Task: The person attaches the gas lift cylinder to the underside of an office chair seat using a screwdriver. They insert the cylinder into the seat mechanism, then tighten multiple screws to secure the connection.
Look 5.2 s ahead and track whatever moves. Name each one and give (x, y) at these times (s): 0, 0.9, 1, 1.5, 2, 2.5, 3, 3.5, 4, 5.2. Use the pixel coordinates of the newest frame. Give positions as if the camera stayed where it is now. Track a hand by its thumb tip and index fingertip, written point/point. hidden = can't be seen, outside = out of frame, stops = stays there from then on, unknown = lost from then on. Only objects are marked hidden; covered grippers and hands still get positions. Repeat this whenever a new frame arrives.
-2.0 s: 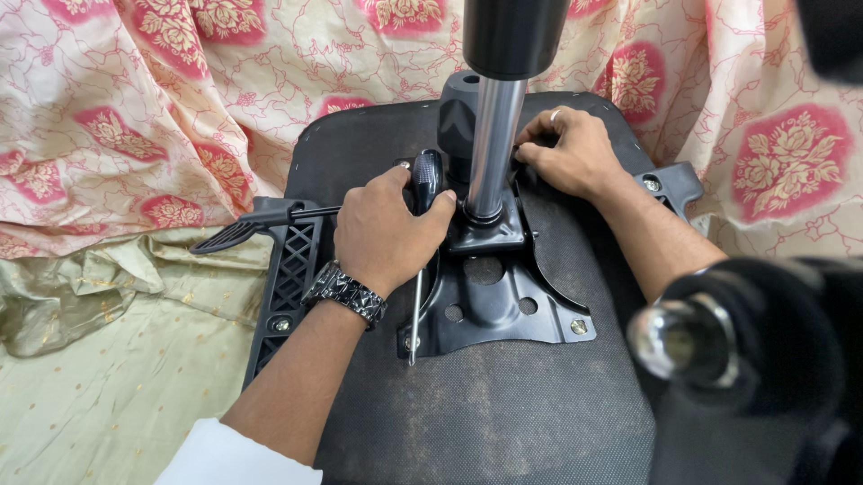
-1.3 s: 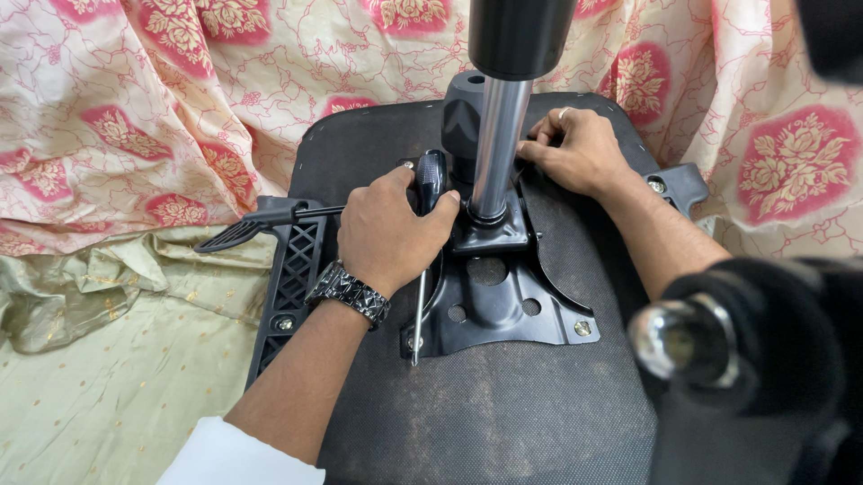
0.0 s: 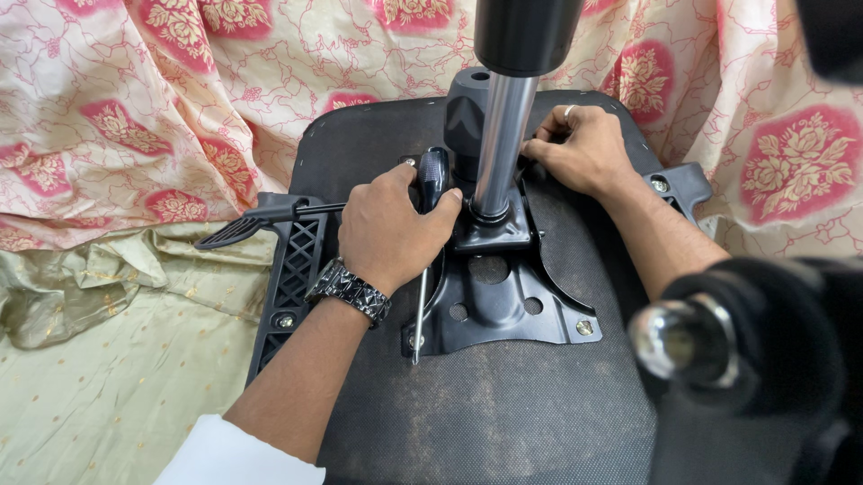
black-handled screwdriver: (427, 249) (429, 250) (429, 250) (428, 249) (428, 247) (429, 248) (430, 247) (432, 248) (415, 222) (651, 194)
left hand: (453, 196)/(426, 202) (456, 195)/(425, 193) (455, 197)/(426, 199) (458, 191)/(428, 193) (457, 195)/(430, 195) (459, 194)/(429, 192) (459, 195)/(431, 195) (460, 195)/(432, 191) (433, 173)/(420, 191) (556, 277)/(579, 239)
right hand: (529, 148)/(547, 150) (528, 149)/(549, 153) (530, 151)/(537, 141) (528, 146)/(547, 149) (528, 149)/(538, 144) (531, 145)/(541, 139) (538, 150)/(537, 139) (555, 91)/(552, 115) (584, 150)/(582, 154) (700, 148)/(736, 125)

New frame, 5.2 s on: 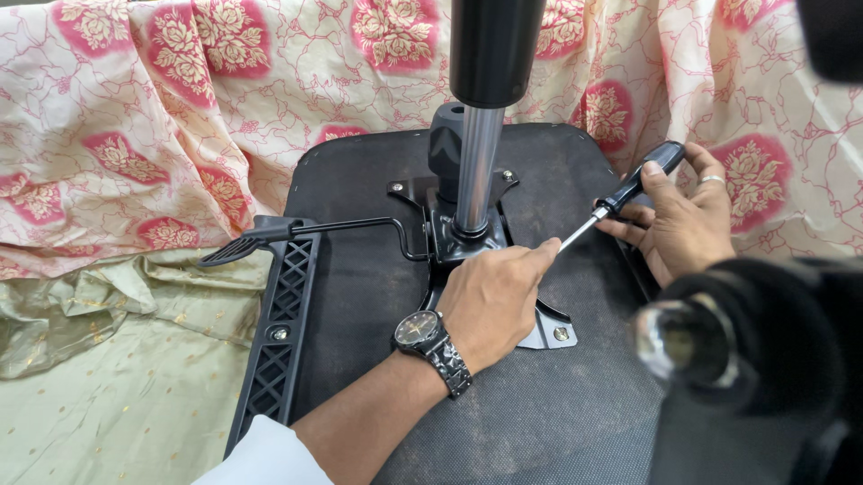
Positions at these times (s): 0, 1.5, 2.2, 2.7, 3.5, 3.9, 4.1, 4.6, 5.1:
black-handled screwdriver: (611, 203) (582, 99) (549, 82) (541, 95) (541, 94) (544, 95) (549, 96) (544, 96) (547, 88)
left hand: (532, 278)/(551, 244) (602, 228)/(567, 183) (591, 238)/(590, 235) (505, 178)/(479, 172) (505, 190)/(476, 187) (501, 191)/(474, 189) (503, 190)/(475, 187) stops
right hand: (650, 164)/(680, 145) (582, 82)/(679, 27) (553, 62)/outside (544, 91)/outside (544, 89)/outside (540, 88)/(606, 7) (556, 81)/(609, 10) (541, 73)/outside (560, 55)/outside

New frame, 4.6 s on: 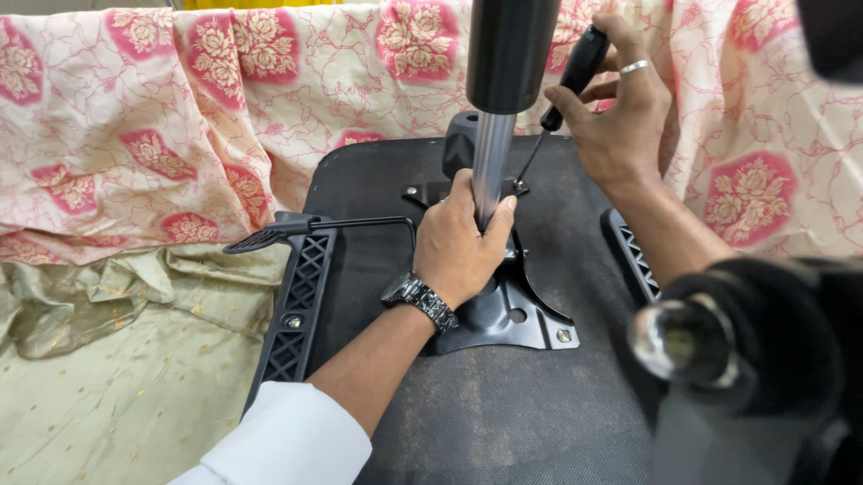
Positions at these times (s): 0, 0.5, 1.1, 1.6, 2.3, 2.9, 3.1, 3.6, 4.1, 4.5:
right hand: (552, 93)/(598, 23) (571, 77)/(600, 12) (550, 89)/(575, 10) (550, 85)/(583, 8) (553, 84)/(587, 13) (546, 86)/(581, 13) (554, 83)/(581, 3) (553, 88)/(576, 11) (549, 84)/(578, 9) (553, 81)/(581, 4)

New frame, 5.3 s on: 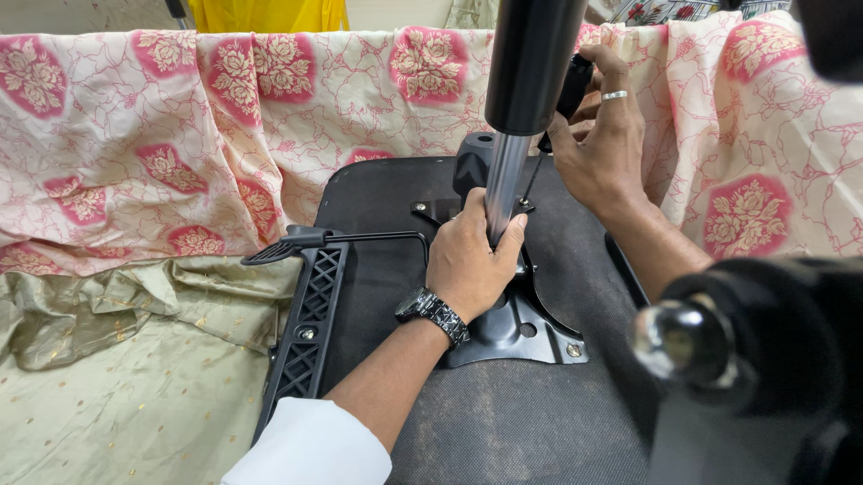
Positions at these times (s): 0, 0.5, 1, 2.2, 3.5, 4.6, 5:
right hand: (548, 114)/(587, 53) (556, 114)/(599, 51) (564, 105)/(598, 57) (557, 110)/(592, 56) (541, 109)/(577, 51) (535, 110)/(574, 56) (541, 106)/(572, 64)

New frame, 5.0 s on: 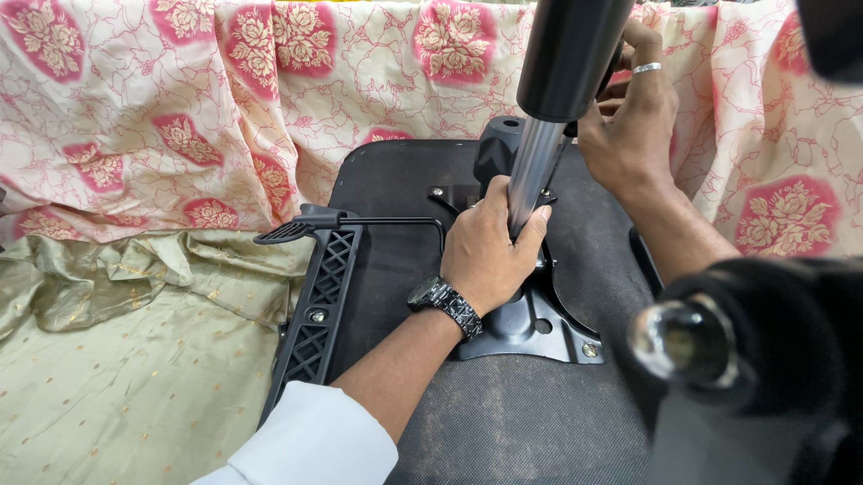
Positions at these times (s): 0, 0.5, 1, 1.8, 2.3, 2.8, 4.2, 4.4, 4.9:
left hand: (546, 211)/(519, 204) (546, 210)/(521, 204) (546, 211)/(521, 204) (540, 208)/(511, 187) stops
right hand: (576, 83)/(616, 36) (584, 84)/(615, 31) (565, 80)/(610, 39) (549, 91)/(564, 76) (555, 84)/(582, 63) (562, 86)/(555, 87) (580, 71)/(608, 44) (576, 73)/(605, 48) (574, 70)/(575, 66)

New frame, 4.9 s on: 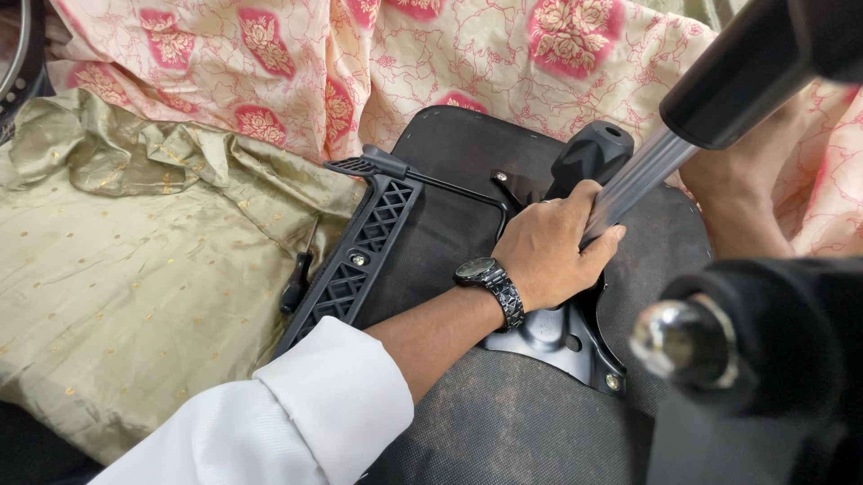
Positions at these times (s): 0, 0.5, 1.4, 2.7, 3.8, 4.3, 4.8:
black-handled screwdriver: hidden hidden hidden hidden hidden (694, 157) (697, 280)
left hand: (620, 233)/(597, 196) (621, 234)/(596, 197) (619, 236)/(595, 196) (618, 239)/(604, 218) (613, 233)/(602, 211) (615, 235)/(604, 212) (608, 236)/(584, 204)
right hand: (699, 101)/(703, 98) (690, 105)/(700, 104) (683, 109)/(692, 106) (707, 109)/(719, 114) (698, 108)/(742, 100) (737, 123)/(795, 101) (725, 230)/(753, 214)

